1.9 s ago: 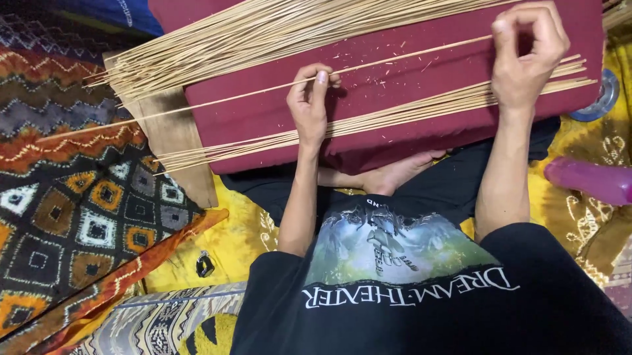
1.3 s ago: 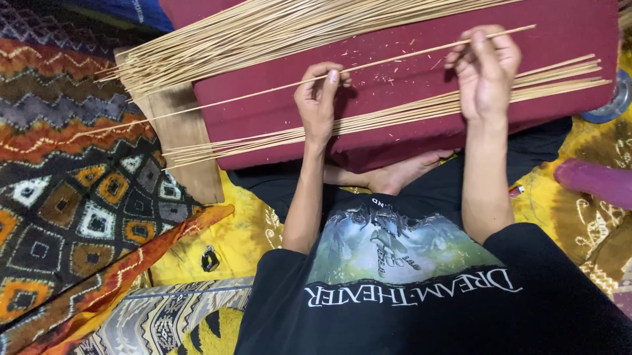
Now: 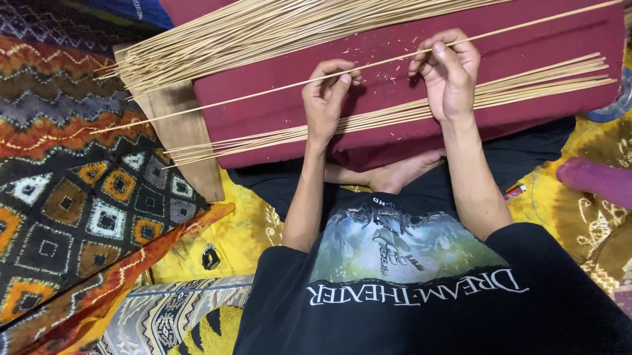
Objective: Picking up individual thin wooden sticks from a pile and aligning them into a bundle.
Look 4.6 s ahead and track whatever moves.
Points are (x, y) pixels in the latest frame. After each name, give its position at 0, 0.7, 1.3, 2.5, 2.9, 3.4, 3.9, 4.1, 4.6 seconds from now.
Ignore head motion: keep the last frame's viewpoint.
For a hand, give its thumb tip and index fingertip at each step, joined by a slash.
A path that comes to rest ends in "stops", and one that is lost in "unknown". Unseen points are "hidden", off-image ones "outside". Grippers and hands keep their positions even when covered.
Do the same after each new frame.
thin wooden stick: (354, 69) (361, 69) (356, 70) (364, 67) (375, 59) (398, 55) (420, 49) (429, 49) (467, 40)
right hand: (438, 45)/(434, 43) (421, 58)/(418, 49) (422, 58)/(419, 51) (414, 59)/(412, 51) (441, 42)/(440, 37) (435, 48)/(430, 41) (437, 45)/(435, 38) (426, 52)/(423, 44) (444, 44)/(443, 40)

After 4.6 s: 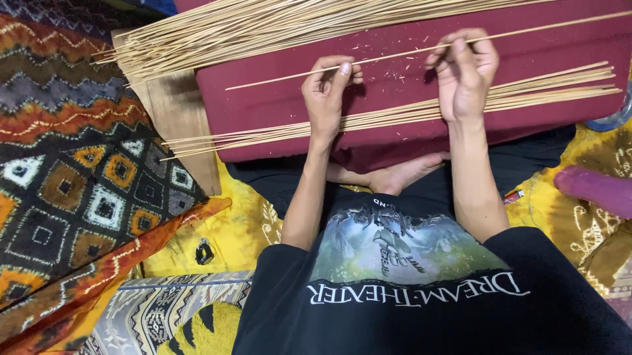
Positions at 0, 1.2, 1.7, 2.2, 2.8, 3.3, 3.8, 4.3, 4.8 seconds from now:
thin wooden stick: (482, 38) (502, 36) (469, 39) (427, 46) (371, 58) (313, 74) (284, 69) (256, 82) (242, 86)
left hand: (348, 68)/(350, 58) (276, 82)/(274, 74) (309, 66)/(308, 57) (314, 66)/(313, 59) (345, 67)/(340, 58) (356, 73)/(353, 62) (323, 64)/(322, 57) (341, 66)/(338, 58) (351, 69)/(349, 59)
right hand: (458, 43)/(456, 38) (475, 39)/(469, 41) (478, 33)/(468, 35) (471, 36)/(460, 37) (450, 42)/(444, 38) (426, 55)/(421, 50) (481, 29)/(471, 28) (475, 31)/(463, 28) (472, 36)/(436, 42)

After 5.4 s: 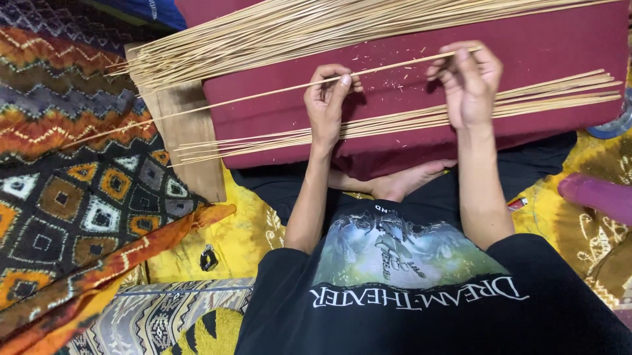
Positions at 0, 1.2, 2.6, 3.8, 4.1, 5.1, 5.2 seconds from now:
left hand: (347, 80)/(346, 71) (243, 140)/(239, 143) (336, 89)/(336, 78) (363, 90)/(366, 78) (376, 81)/(373, 57) (333, 68)/(335, 60) (341, 67)/(342, 57)
right hand: (461, 53)/(452, 49) (601, 86)/(587, 80) (485, 9)/(486, 6) outside (509, 16)/(502, 14) (436, 47)/(439, 36) (445, 40)/(447, 34)

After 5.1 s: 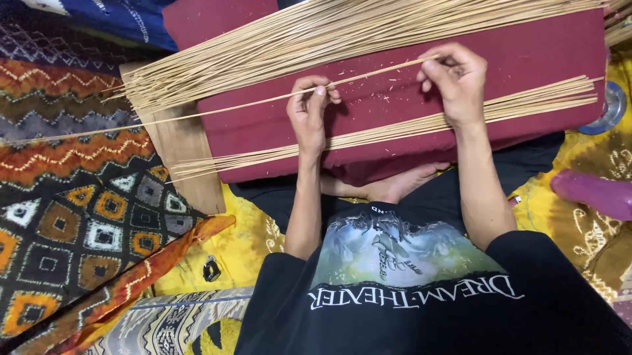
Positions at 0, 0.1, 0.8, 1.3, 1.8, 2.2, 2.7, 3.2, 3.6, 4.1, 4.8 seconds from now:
thin wooden stick: (219, 111) (222, 115) (245, 120) (246, 107) (235, 108) (235, 108) (264, 99) (266, 100) (289, 92) (312, 86) (340, 77)
left hand: (323, 88)/(325, 80) (331, 87)/(332, 77) (342, 87)/(341, 77) (331, 84)/(332, 75) stops
right hand: (425, 64)/(427, 53) (433, 57)/(434, 52) (435, 50)/(430, 45) (431, 53)/(432, 45) (452, 44)/(435, 42) (461, 39)/(438, 38) (462, 38)/(447, 39) (447, 43)/(438, 41) (450, 39)/(446, 38) (436, 44)/(434, 40) (447, 41)/(445, 39)

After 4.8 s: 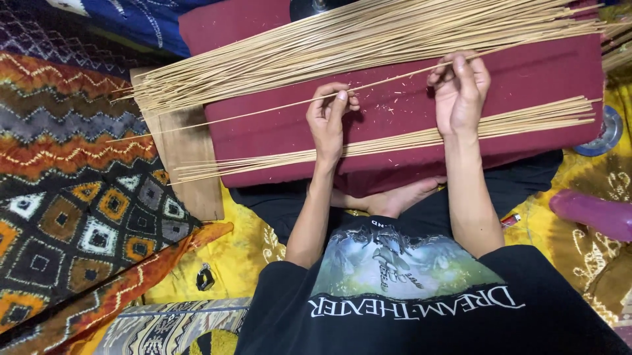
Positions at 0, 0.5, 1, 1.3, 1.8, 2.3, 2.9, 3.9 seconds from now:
thin wooden stick: (351, 90) (376, 84) (396, 82) (410, 74) (426, 73) (425, 74) (419, 75) (417, 75)
right hand: (453, 61)/(451, 59) (440, 66)/(439, 61) (424, 74)/(425, 68) (434, 70)/(435, 64) stops

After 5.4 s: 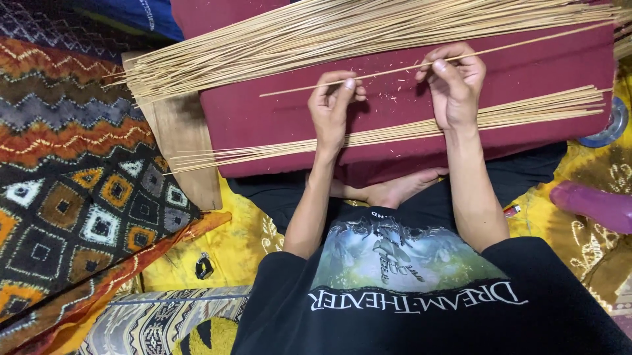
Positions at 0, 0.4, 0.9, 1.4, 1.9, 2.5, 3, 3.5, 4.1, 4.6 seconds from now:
thin wooden stick: (499, 48) (496, 49) (504, 51) (490, 64) (485, 71) (538, 63) (518, 52) (483, 53) (459, 59) (460, 63)
left hand: (352, 84)/(353, 74) (345, 83)/(344, 72) (334, 81)/(332, 72) (300, 87)/(302, 83) (289, 91)/(290, 87) (307, 84)/(314, 77) (333, 79)/(337, 71) (353, 83)/(354, 75) (362, 87)/(361, 75) (365, 88)/(360, 76)
right hand: (435, 64)/(438, 55) (435, 63)/(437, 56) (430, 68)/(433, 60) (409, 89)/(403, 75) (408, 84)/(397, 79) (429, 69)/(425, 62) (423, 68)/(420, 62) (421, 71)/(419, 62) (418, 72)/(415, 63) (415, 77)/(411, 67)

